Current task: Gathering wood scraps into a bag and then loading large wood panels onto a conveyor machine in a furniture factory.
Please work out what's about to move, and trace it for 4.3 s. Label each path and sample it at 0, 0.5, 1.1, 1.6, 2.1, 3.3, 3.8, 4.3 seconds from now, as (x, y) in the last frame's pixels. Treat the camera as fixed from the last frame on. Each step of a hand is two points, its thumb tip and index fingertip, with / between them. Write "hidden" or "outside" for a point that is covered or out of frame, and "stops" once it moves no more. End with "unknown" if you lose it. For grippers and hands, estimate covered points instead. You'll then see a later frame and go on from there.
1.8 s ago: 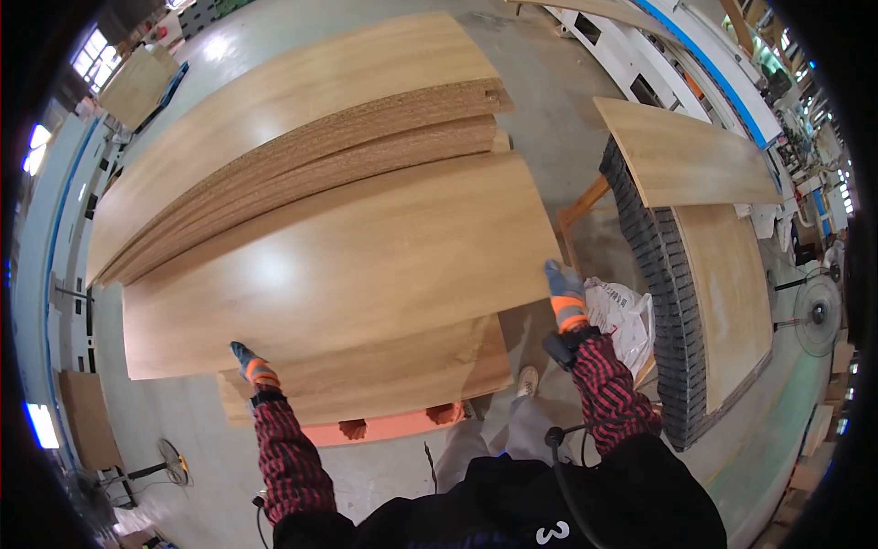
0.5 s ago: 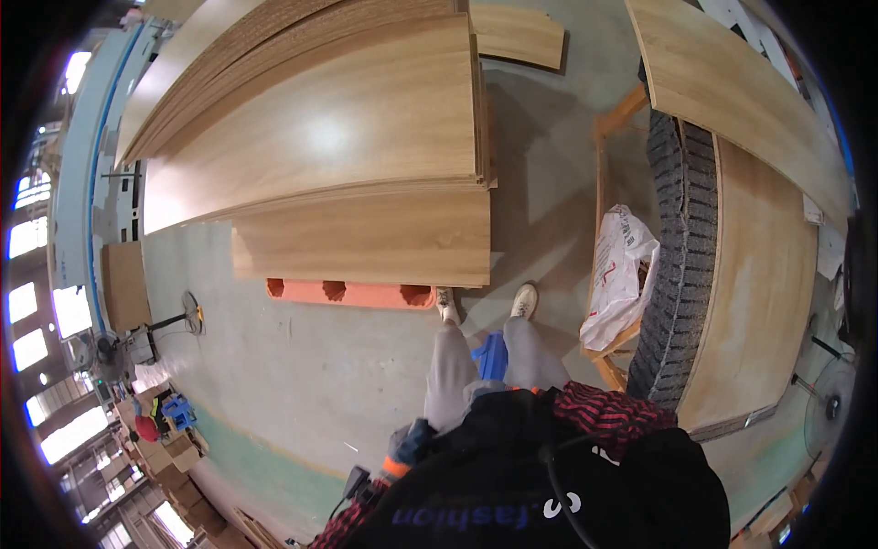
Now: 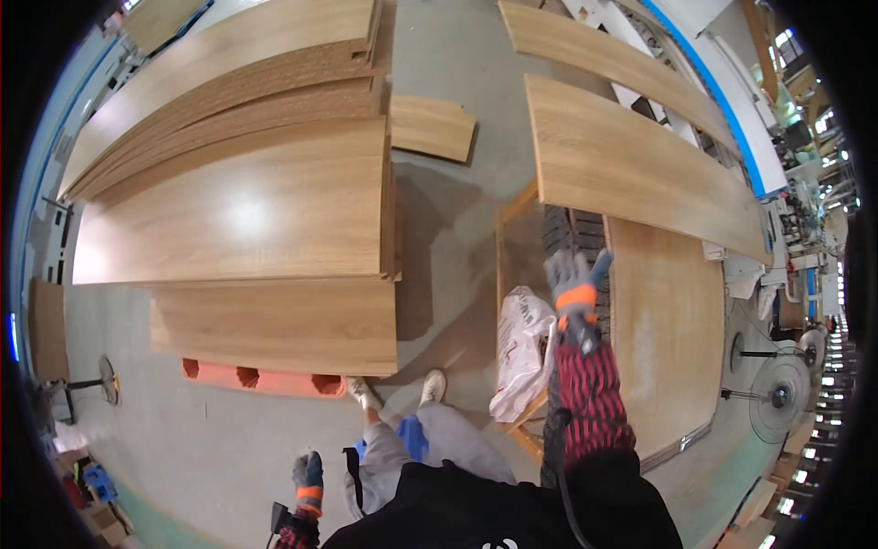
light wood panel: (645, 167) (666, 225) (489, 308) (331, 297) (245, 250) (225, 208) stops
light wood panel: (617, 66) (617, 66) (617, 66) (617, 66) (617, 66) (602, 137) (660, 379) (485, 475)
left hand: (321, 451)/(323, 463) (431, 412)/(432, 407) (265, 284)/(280, 288) (137, 271)/(142, 293) (168, 307)/(186, 313) (179, 337)/(183, 330) (484, 414)/(483, 401) (352, 426)/(360, 420)
right hand: (598, 280)/(578, 261) (600, 288)/(608, 272) (639, 392)/(619, 363) (387, 389)/(378, 377) (357, 344)/(364, 330) (573, 179)/(554, 181) (594, 409)/(592, 398) (596, 446)/(592, 444)

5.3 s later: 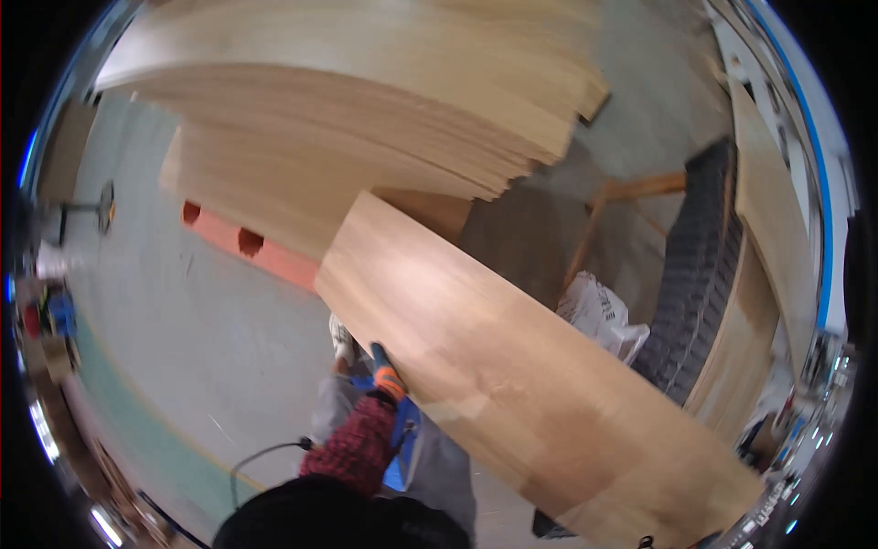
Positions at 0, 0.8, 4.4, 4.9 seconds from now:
light wood panel: (514, 384) (306, 231) (171, 251) hidden
light wood panel: (775, 220) hidden (409, 334) (302, 241)
left hand: (378, 344)/(404, 344) (294, 269)/(304, 275) (295, 307)/(315, 293) (298, 255)/(289, 258)
right hand: (741, 489)/(750, 490) (541, 316)/(542, 319) (666, 474)/(668, 460) (473, 305)/(481, 308)

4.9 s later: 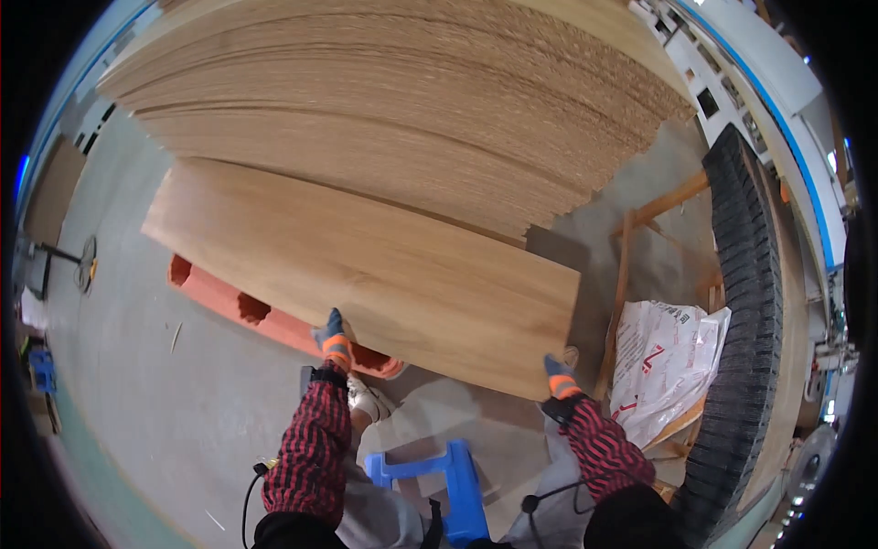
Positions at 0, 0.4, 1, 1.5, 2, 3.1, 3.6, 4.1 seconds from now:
light wood panel: (364, 274) (350, 241) (312, 269) stops
light wood panel: hidden hidden (781, 252) (781, 252) (841, 363) (702, 531) (631, 423) (475, 354)
left hand: (335, 309)/(321, 315) (286, 272)/(260, 290) (564, 450)/(567, 443) (532, 512)/(536, 508) (489, 483)/(493, 473) (463, 470)/(467, 457) (392, 352)/(405, 340) (249, 302)/(266, 307)
right hand: (546, 354)/(550, 359) (484, 325)/(497, 334) (598, 462)/(600, 462) (576, 517)/(571, 517) (767, 323)/(746, 302) (778, 455)/(784, 447) unknown

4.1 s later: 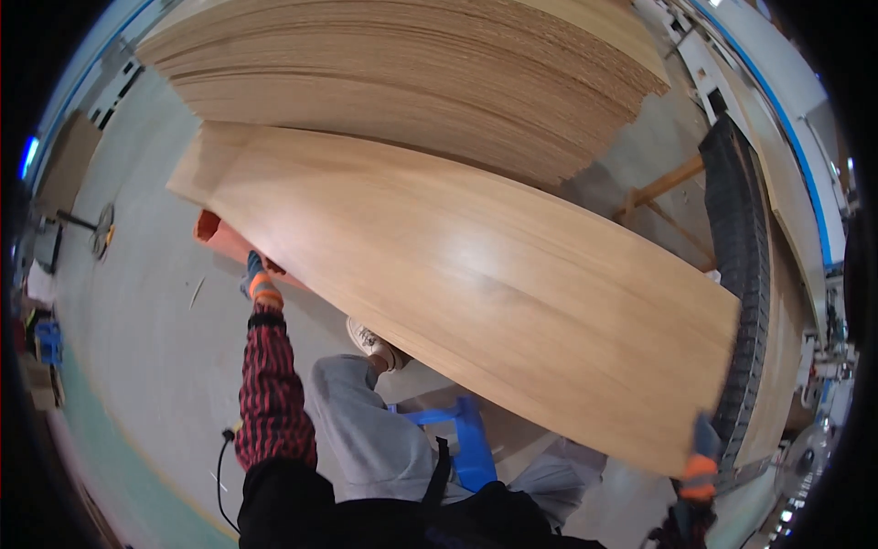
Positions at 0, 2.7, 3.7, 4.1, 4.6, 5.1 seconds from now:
light wood panel: (473, 274) (259, 175) hidden hidden hidden hidden
light wood panel: (782, 172) (582, 349) (364, 200) (322, 192) stops
light wood panel: hidden (791, 224) (791, 224) (791, 224) (796, 331) (688, 390)
left hand: (252, 255)/(268, 260) (315, 284)/(312, 273) (314, 216)/(312, 233) (323, 249)/(312, 246) (384, 349)/(383, 339) (550, 397)/(556, 378)
right hand: (701, 417)/(693, 417) (752, 452)/(762, 443) (507, 279)/(490, 291) (763, 302)/(745, 275) (729, 321)/(719, 307) (600, 444)/(579, 435)

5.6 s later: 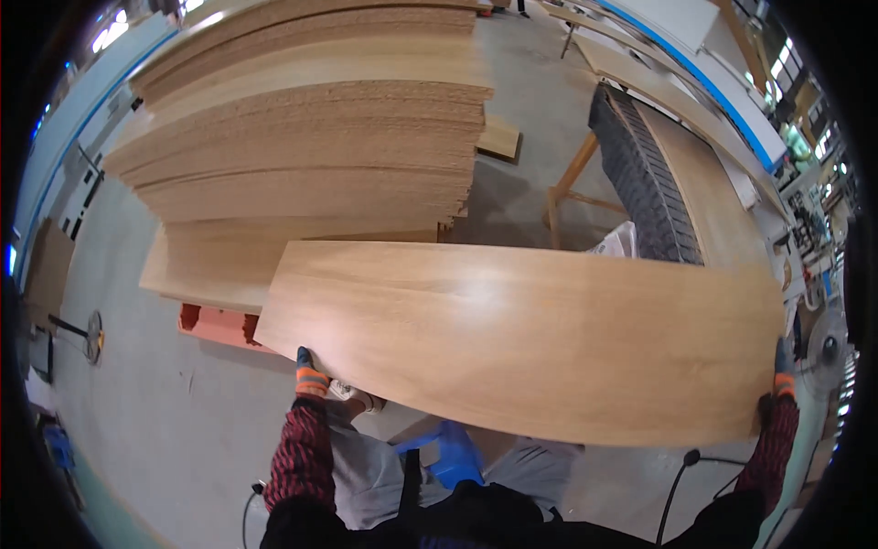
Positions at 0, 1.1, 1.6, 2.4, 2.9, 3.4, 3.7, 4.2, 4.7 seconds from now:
light wood panel: (521, 336) (317, 265) (299, 264) stops
light wood panel: (679, 107) (679, 107) (679, 107) (713, 184) (651, 298) (568, 308) (588, 331) (471, 340) (332, 275)
left hand: (297, 346)/(314, 341) (274, 288)/(272, 300) (379, 257)/(473, 292) (489, 466)/(568, 362) (334, 403)/(359, 349) (492, 393)/(491, 382) (419, 369)/(422, 359) (261, 326)/(274, 328) (285, 324)/(286, 338)
right hand: (786, 345)/(791, 341) (444, 268)/(456, 275) (653, 228)/(634, 230) (676, 207)/(665, 202) (517, 347)/(499, 346) (628, 399)/(637, 365) (773, 374)/(782, 363) (749, 362)/(758, 364) (503, 307)/(514, 304)

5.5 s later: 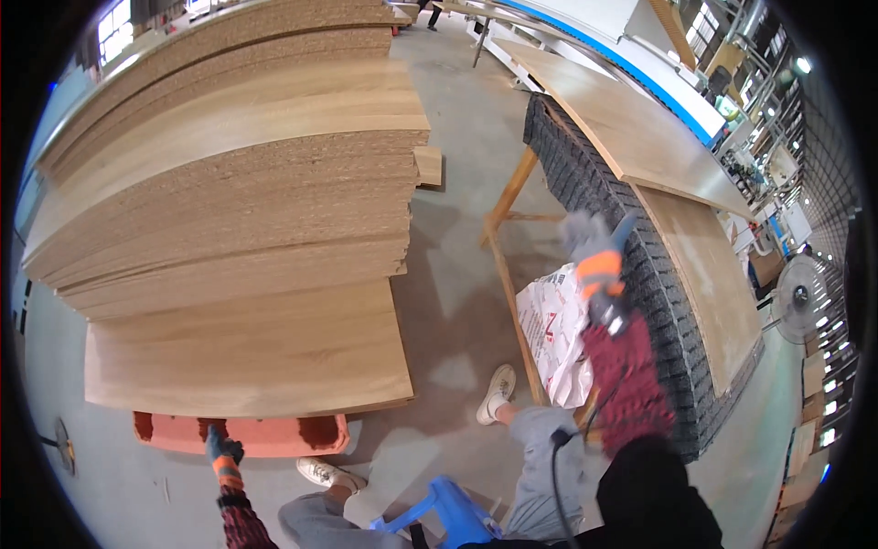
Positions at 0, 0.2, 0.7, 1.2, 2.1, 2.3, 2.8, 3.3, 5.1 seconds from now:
light wood panel: (658, 144) (694, 155) (662, 286) (569, 356) (371, 403) (323, 378) (268, 343) (254, 348) (154, 366)
light wood panel: (556, 69) (556, 69) (556, 69) (556, 69) (556, 69) (556, 69) (556, 69) (556, 69) (509, 412)
left hand: (209, 425)/(223, 434) (254, 431)/(273, 444) (561, 473)/(554, 444) (390, 466)/(391, 436) (177, 443)/(192, 451) (227, 433)/(238, 440) (235, 389)/(243, 392) (236, 398)/(247, 410) (254, 426)/(260, 421)
right hand: (620, 281)/(633, 213) (665, 230)/(666, 180) (599, 386)/(579, 407) (739, 357)/(744, 342) (639, 392)/(636, 398) (521, 386)/(522, 382) (399, 374)/(420, 372) (651, 238)/(624, 212) (774, 353)/(773, 368)

